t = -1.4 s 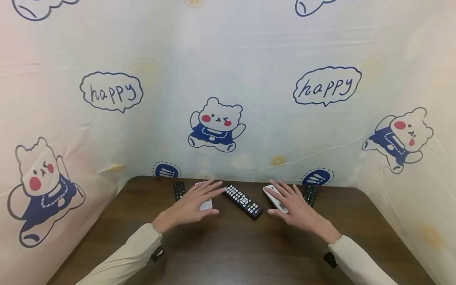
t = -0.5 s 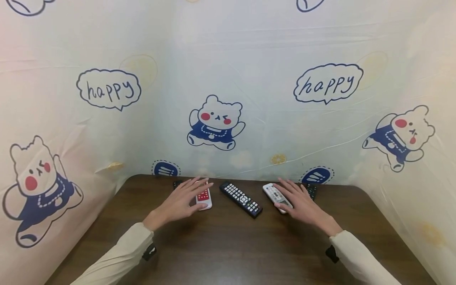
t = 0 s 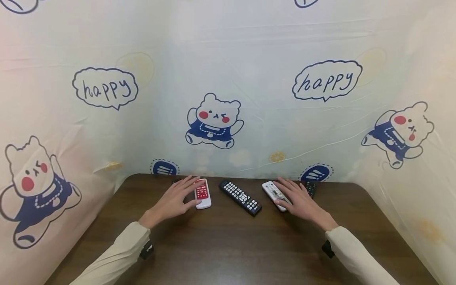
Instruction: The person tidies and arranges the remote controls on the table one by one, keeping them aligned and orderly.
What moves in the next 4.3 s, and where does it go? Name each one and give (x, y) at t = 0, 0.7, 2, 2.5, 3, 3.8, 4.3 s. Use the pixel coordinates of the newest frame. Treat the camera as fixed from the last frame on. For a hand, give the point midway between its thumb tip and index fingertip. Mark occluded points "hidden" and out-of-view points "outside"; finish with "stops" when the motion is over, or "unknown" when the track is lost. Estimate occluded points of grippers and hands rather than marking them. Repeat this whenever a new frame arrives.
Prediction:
left hand: (194, 193) (185, 190) (172, 190) (171, 191) (170, 191) stops

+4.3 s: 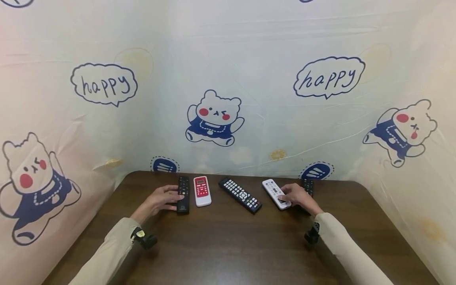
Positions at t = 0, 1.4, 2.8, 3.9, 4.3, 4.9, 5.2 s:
slim black remote with small dark buttons: (183, 196) (208, 215) (219, 236) stops
left hand: (173, 191) (198, 209) (209, 227) (203, 223) (201, 219) (187, 194) (189, 187)

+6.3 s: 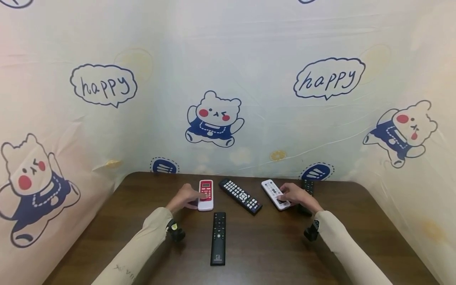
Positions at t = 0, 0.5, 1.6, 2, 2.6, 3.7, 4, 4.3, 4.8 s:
red and white remote: (206, 195) (202, 199) (201, 198) (201, 206) (199, 220) (198, 231) stops
left hand: (193, 194) (193, 196) (190, 193) (191, 199) (188, 212) (186, 228) (187, 228) (187, 226) (187, 219)

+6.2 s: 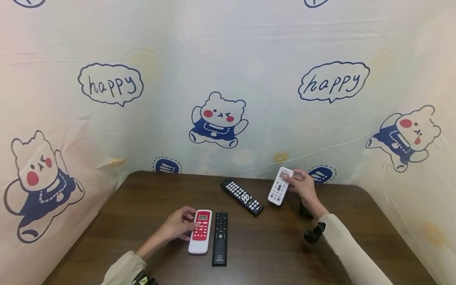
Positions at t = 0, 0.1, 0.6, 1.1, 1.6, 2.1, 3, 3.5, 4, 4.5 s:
white remote with gray screen: (280, 186) (280, 188) (276, 199) (267, 213) (254, 227) (244, 233) stops
right hand: (281, 175) (279, 176) (273, 185) (262, 197) (248, 210) (240, 217) (240, 218) (240, 218) (247, 208) (249, 200)

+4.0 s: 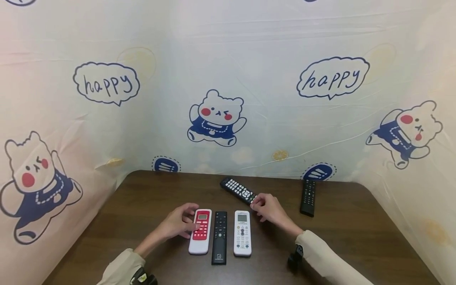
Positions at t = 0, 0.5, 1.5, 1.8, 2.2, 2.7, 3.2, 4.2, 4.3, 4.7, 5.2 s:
large black remote with white buttons: (242, 193) (242, 192) (242, 184) (253, 179) (268, 190) (270, 208) (269, 225) (269, 235) stops
right hand: (246, 206) (248, 199) (249, 186) (256, 171) (266, 171) (264, 186) (262, 200) (263, 212) stops

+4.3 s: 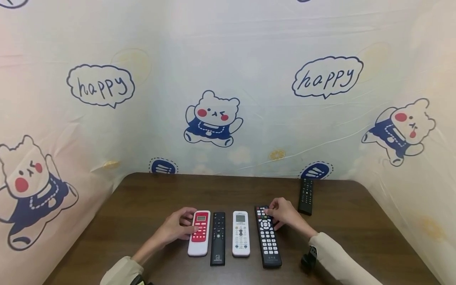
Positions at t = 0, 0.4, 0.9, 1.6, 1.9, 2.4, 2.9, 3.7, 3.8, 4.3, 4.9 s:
right hand: (261, 211) (262, 211) (261, 211) (261, 211) (263, 209) (275, 195) (286, 187) (296, 187) (297, 187) (301, 187) (302, 186)

